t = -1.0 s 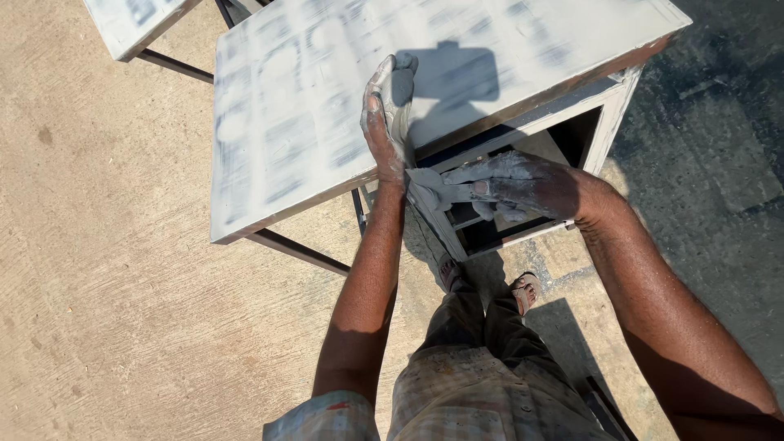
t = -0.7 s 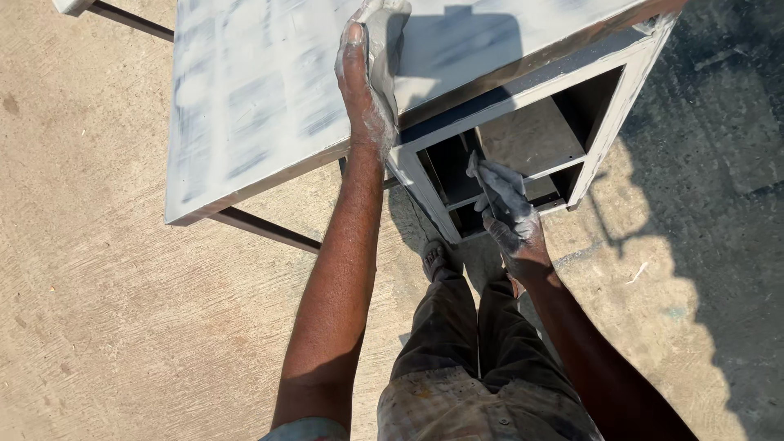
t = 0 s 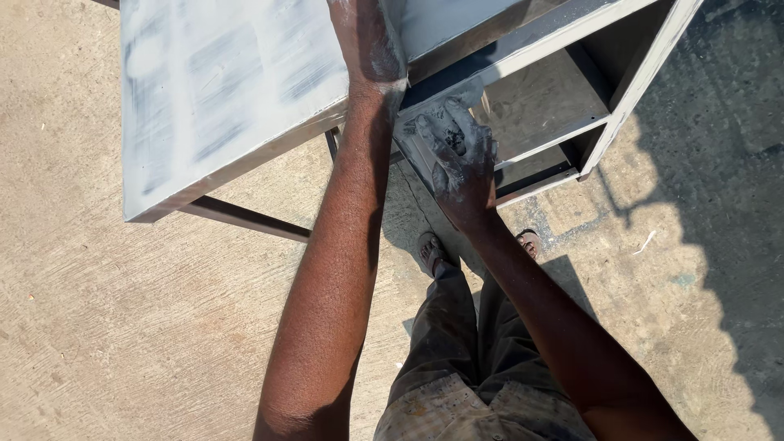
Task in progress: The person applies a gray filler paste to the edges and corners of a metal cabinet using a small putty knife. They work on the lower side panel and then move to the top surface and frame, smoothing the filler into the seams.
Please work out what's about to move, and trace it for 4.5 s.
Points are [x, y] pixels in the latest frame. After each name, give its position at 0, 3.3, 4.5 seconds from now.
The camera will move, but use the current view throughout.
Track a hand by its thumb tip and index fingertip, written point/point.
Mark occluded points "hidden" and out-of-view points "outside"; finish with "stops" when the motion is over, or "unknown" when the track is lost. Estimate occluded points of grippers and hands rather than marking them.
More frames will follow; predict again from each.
small putty knife: [439, 119] [430, 160] [612, 56]
lump of gray filler paste: [394, 18] hidden outside
right hand: [445, 159]/[425, 125] [437, 188]/[434, 153] [610, 90]/[614, 44]

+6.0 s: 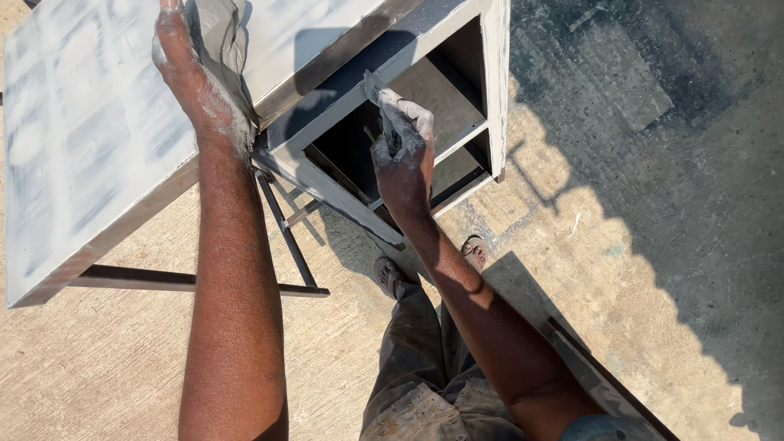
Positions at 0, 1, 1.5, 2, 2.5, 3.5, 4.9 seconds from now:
small putty knife: [380, 104] [356, 113] [394, 189] [368, 185] [463, 160] [480, 80] [476, 125]
lump of gray filler paste: [218, 37] [240, 43] [259, 77] [258, 73] [220, 46] [200, 54] [198, 50]
left hand: [173, 31]/outside [195, 31]/[204, 17] [236, 52]/[213, 33] [213, 47]/[199, 39] [180, 28]/outside [163, 12]/outside [158, 5]/outside
right hand: [383, 140]/[387, 105] [365, 153]/[376, 123] [409, 218]/[408, 189] [370, 199]/[368, 188] [458, 187]/[468, 163] [456, 88]/[492, 66] [452, 142]/[483, 134]

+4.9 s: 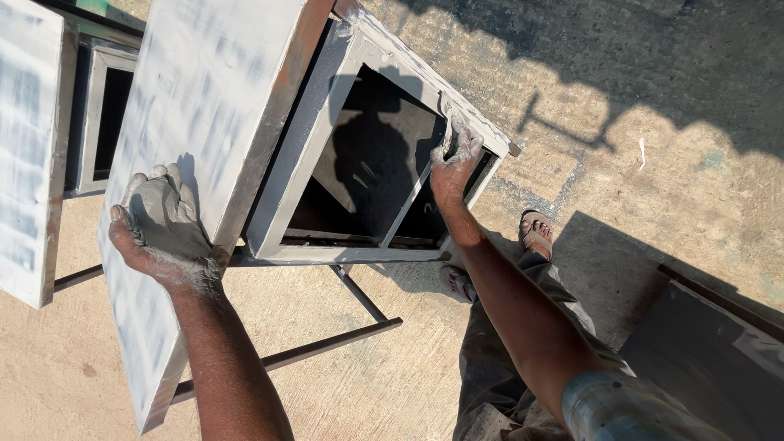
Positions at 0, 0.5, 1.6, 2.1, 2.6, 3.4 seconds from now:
small putty knife: [450, 126] [402, 95] [447, 124] [502, 107] [436, 99] [456, 128]
lump of gray filler paste: [163, 217] [165, 218] [165, 221] [169, 218] [161, 212] [181, 216]
left hand: [115, 211]/[141, 179] [116, 212]/[144, 177] [115, 214]/[142, 179] [117, 214]/[144, 179] [119, 213]/[145, 178] [131, 223]/[136, 187]
right hand: [434, 153]/[460, 131] [416, 141]/[419, 107] [466, 164]/[453, 136] [508, 126]/[513, 108] [452, 114]/[446, 109] [487, 134]/[474, 122]

